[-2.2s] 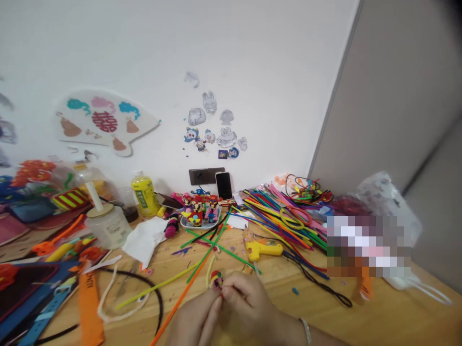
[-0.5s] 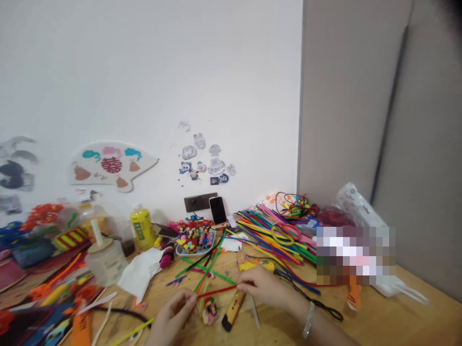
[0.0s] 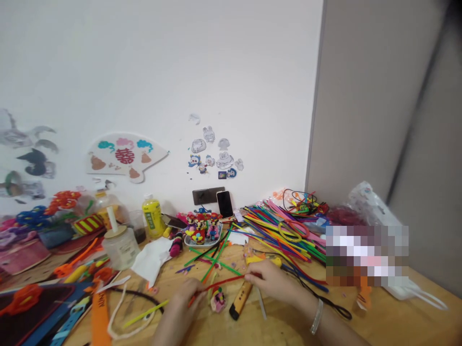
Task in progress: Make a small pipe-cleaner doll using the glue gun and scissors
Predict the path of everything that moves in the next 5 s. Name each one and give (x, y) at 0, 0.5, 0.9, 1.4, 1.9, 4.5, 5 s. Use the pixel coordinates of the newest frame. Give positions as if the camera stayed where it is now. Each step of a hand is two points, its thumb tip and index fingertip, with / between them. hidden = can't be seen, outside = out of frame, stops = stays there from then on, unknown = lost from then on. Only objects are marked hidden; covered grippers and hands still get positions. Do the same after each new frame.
red pipe cleaner: (222, 282) (225, 301) (226, 306) (224, 308) (225, 306) (214, 248) (220, 220)
left hand: (210, 288)/(206, 297) (223, 299)/(223, 315) (224, 309)/(229, 317) (219, 301)/(220, 317) (221, 304)/(223, 319) (208, 257)/(207, 276) (221, 241)/(215, 241)
right hand: (247, 276)/(249, 286) (229, 304)/(229, 306) (231, 308)/(235, 315) (228, 311)/(233, 317) (226, 307)/(231, 313) (289, 223)/(292, 215) (282, 234)/(283, 216)

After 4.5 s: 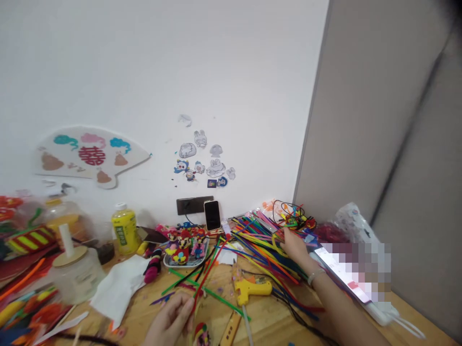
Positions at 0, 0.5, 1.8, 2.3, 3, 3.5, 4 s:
red pipe cleaner: (201, 284) (209, 245) (241, 244) (235, 242) (240, 248) (242, 246) (244, 250)
yellow-handled scissors: (280, 239) (279, 254) (264, 272) (267, 269) (265, 276) (269, 275) (270, 273)
left hand: (195, 299)/(191, 320) (210, 275)/(203, 271) (235, 247)/(235, 253) (227, 251)/(229, 263) (230, 249)/(229, 263) (234, 251)/(231, 266) (236, 255)/(235, 268)
right hand: (279, 241)/(282, 232) (275, 257)/(275, 236) (260, 290)/(253, 268) (266, 281)/(254, 267) (261, 289)/(253, 275) (265, 285)/(255, 266) (266, 282)/(253, 266)

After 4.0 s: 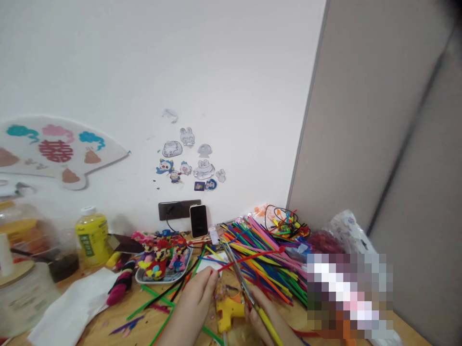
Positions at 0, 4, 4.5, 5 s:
red pipe cleaner: (227, 266) (227, 264) (227, 266) (216, 270)
left hand: (217, 272)/(215, 289) (206, 277)/(214, 271) (206, 277)/(216, 273) (205, 275)/(211, 276)

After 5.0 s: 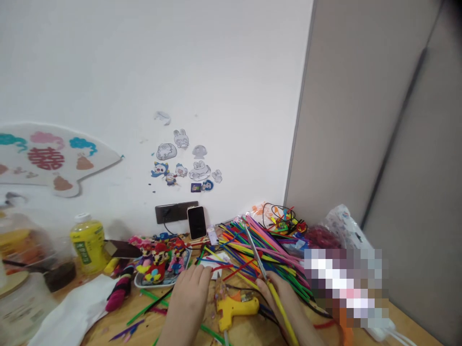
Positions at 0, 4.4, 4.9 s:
red pipe cleaner: (214, 270) outside outside
left hand: (203, 275)/(210, 276) outside outside

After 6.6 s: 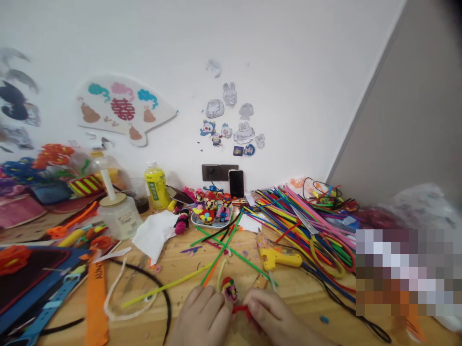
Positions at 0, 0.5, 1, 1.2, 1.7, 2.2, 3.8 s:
red pipe cleaner: (240, 309) (237, 308) (243, 321) (241, 313) (242, 312) (243, 319) (241, 318)
left hand: (228, 307)/(230, 309) (233, 308)/(236, 312) (234, 313)/(231, 326) (230, 317)/(235, 320) (229, 315)/(236, 328) (234, 321)/(240, 335) (234, 316)/(232, 332)
right hand: (249, 303)/(256, 325) (240, 312)/(252, 328) (243, 339)/(258, 342) (245, 315)/(257, 322) (248, 320)/(244, 324) (252, 322)/(245, 332) (243, 308)/(260, 326)

